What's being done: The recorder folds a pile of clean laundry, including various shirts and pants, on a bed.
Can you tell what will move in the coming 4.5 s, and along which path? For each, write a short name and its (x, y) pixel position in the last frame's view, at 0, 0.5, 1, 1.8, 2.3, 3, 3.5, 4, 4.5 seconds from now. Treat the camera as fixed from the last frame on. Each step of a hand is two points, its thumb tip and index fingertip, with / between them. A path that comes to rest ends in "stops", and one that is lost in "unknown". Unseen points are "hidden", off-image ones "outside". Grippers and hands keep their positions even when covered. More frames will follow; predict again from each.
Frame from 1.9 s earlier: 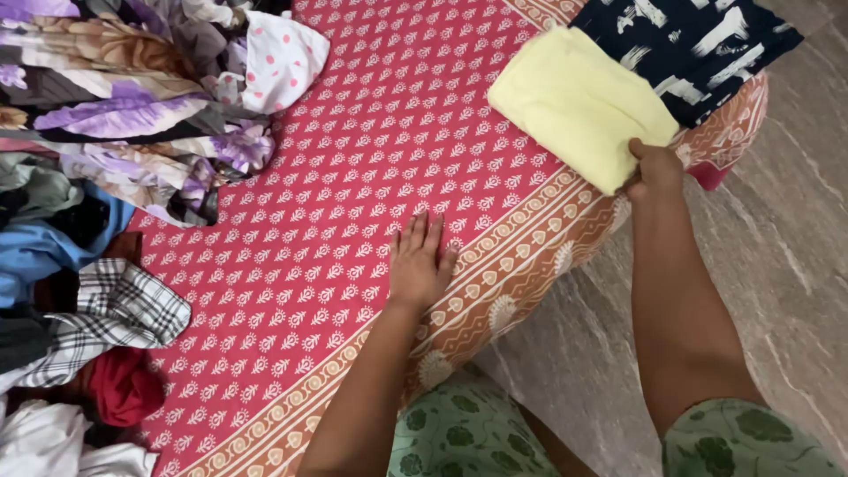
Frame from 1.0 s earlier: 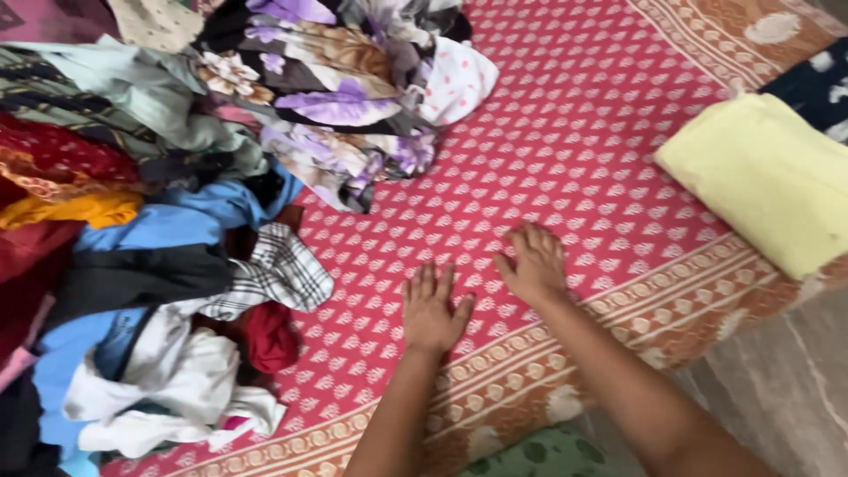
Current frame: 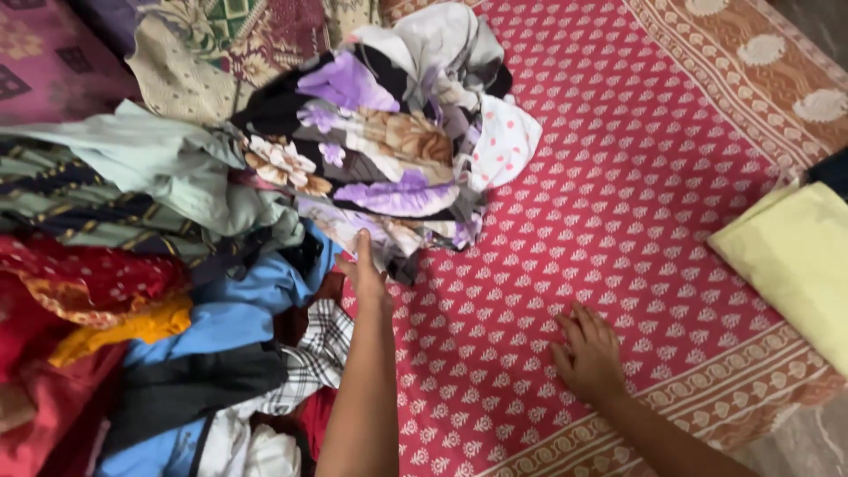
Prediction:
black and purple floral cloth bundle: (384, 148) (388, 149) (402, 166) (371, 110) (205, 10) (150, 49) (150, 49) hidden hidden
pale blue polo shirt: (166, 162) (166, 162) (166, 162) (166, 162) (166, 162) (166, 162) (183, 190) (153, 370) (429, 424)
green and navy striped shirt: (99, 212) (99, 212) (99, 212) (99, 212) (99, 212) (99, 212) outside outside outside
left hand: (365, 235)/(334, 256) (330, 210)/(339, 221) (371, 229)/(325, 262) (344, 176)/(350, 171) (169, 29)/(39, 13) (236, 216)/(177, 170) (187, 222)/(152, 228) (158, 406)/(125, 395) outside
right hand: (555, 343)/(563, 314) (527, 305)/(544, 285) (449, 211)/(501, 144) (450, 151)/(453, 140) (300, 64)/(320, 32) (418, 256)/(418, 250) (509, 379)/(509, 342) (513, 380)/(510, 335) (500, 410)/(478, 379)

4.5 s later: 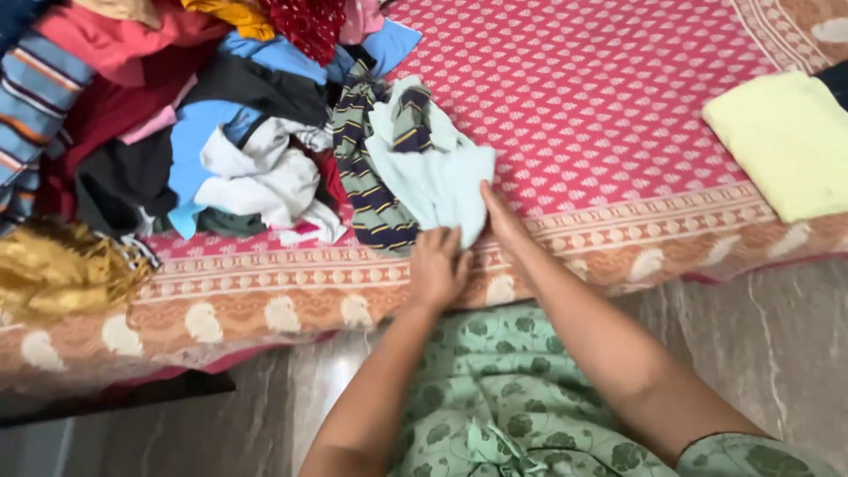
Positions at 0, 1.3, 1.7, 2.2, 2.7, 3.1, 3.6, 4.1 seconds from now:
pale blue polo shirt: (431, 166) (492, 156) (528, 183) (527, 184) (613, 129) (529, 240) (473, 220) (479, 227)
green and navy striped shirt: (371, 166) (429, 189) (244, 64) (212, 160) stops
left hand: (467, 255)/(458, 227) (415, 229)/(403, 213) (147, 66)/(176, 44) (408, 193)/(408, 186) (573, 212)/(538, 175) (462, 225)/(456, 241) (379, 172)/(412, 159) (338, 238)/(355, 233)
right hand: (481, 181)/(471, 178) (524, 184)/(521, 191) (659, 170)/(640, 151) (650, 146)/(629, 132) (686, 15)/outside (555, 158)/(558, 159) (525, 245)/(524, 232) (547, 250)/(568, 221)

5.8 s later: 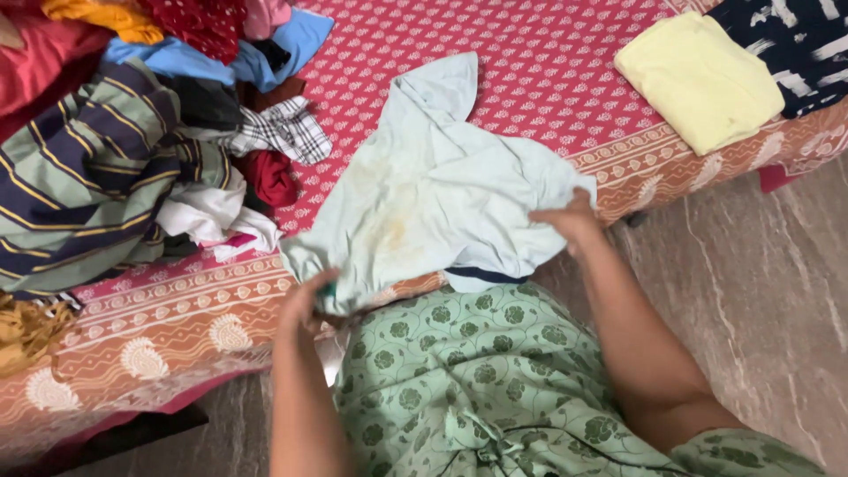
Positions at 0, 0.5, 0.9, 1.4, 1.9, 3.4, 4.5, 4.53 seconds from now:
pale blue polo shirt: (431, 199) (472, 171) (485, 150) (500, 127) (490, 119) (478, 131) outside outside
left hand: (320, 268)/(325, 271) (264, 121)/(276, 115) unknown
right hand: (535, 214)/(576, 190) (680, 67)/(666, 44) unknown

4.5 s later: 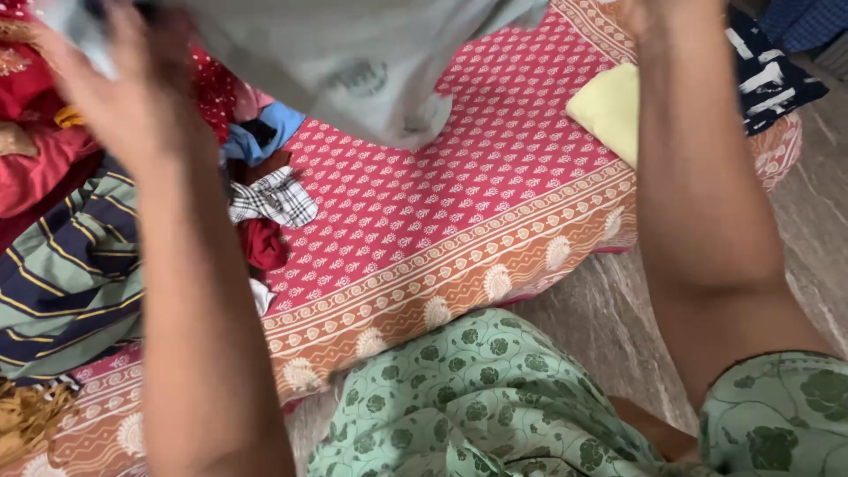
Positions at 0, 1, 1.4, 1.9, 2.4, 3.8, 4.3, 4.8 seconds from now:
pale blue polo shirt: (351, 60) (418, 24) (436, 189) (420, 170) (413, 176) (422, 167) (368, 237) (285, 233)
left hand: (125, 21)/(95, 10) (228, 109)/(169, 71) (389, 307)/(378, 288) (382, 288)/(373, 283) (384, 289)/(377, 285) (405, 248)/(418, 251) (291, 317)/(287, 294) (142, 336)/(142, 311)

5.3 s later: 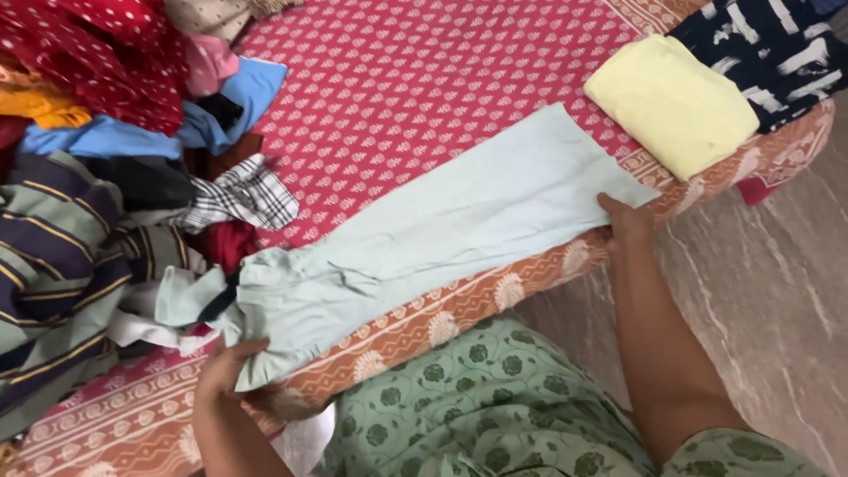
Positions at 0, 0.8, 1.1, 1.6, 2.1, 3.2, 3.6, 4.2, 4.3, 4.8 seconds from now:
pale blue polo shirt: (431, 232) (466, 208) (477, 200) (498, 203) (499, 209) (533, 165) (535, 155) (535, 164) (537, 163) (539, 179)
left hand: (257, 341)/(250, 324) (365, 198)/(342, 170) (531, 210)/(488, 174) (404, 242)/(367, 223) (423, 269)/(392, 235) (555, 166)/(528, 131) (551, 198)/(506, 146) (560, 197)/(498, 151) (558, 189)/(509, 146) (559, 164)/(534, 130)
right hand: (595, 197)/(611, 186) (476, 219)/(480, 195) (540, 170)/(509, 174) (538, 185)/(533, 138) (480, 207)/(495, 169) (551, 192)/(548, 180) (550, 154)/(580, 118) (572, 184)/(617, 166) (574, 193)/(626, 185) (555, 195)/(555, 194)

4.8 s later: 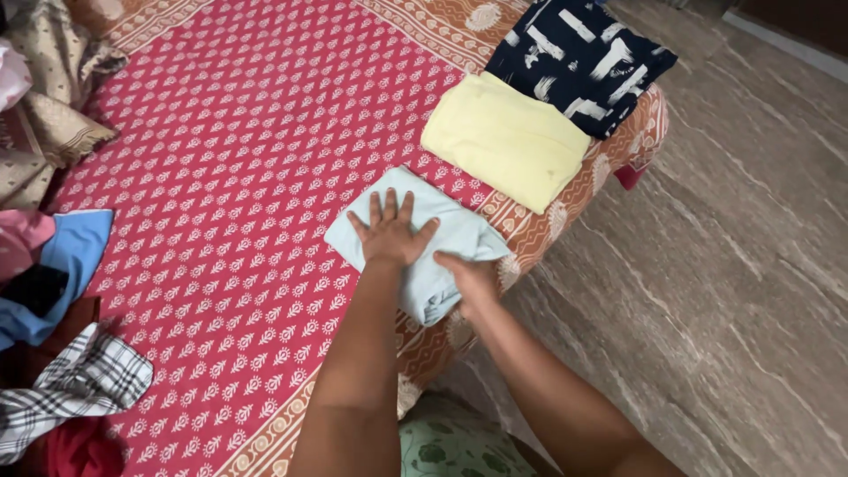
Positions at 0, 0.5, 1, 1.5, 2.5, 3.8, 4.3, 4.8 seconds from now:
pale blue polo shirt: (417, 245) (467, 108) (503, 125) stops
green and navy striped shirt: outside outside outside outside outside outside (256, 457) (259, 444)
left hand: (435, 222)/(406, 193) (385, 219)/(367, 208) (438, 248)/(411, 220) (438, 248)/(411, 221) (372, 315)/(361, 297) (338, 442)/(316, 416) (221, 451)/outside (101, 408)/(123, 401)
right hand: (441, 252)/(445, 247) (497, 119)/(509, 96) (543, 140)/(581, 119) (518, 127)/(549, 80) (405, 251)/(416, 215) (342, 309)/(325, 317) (400, 321)/(386, 312) (403, 349)/(407, 333)

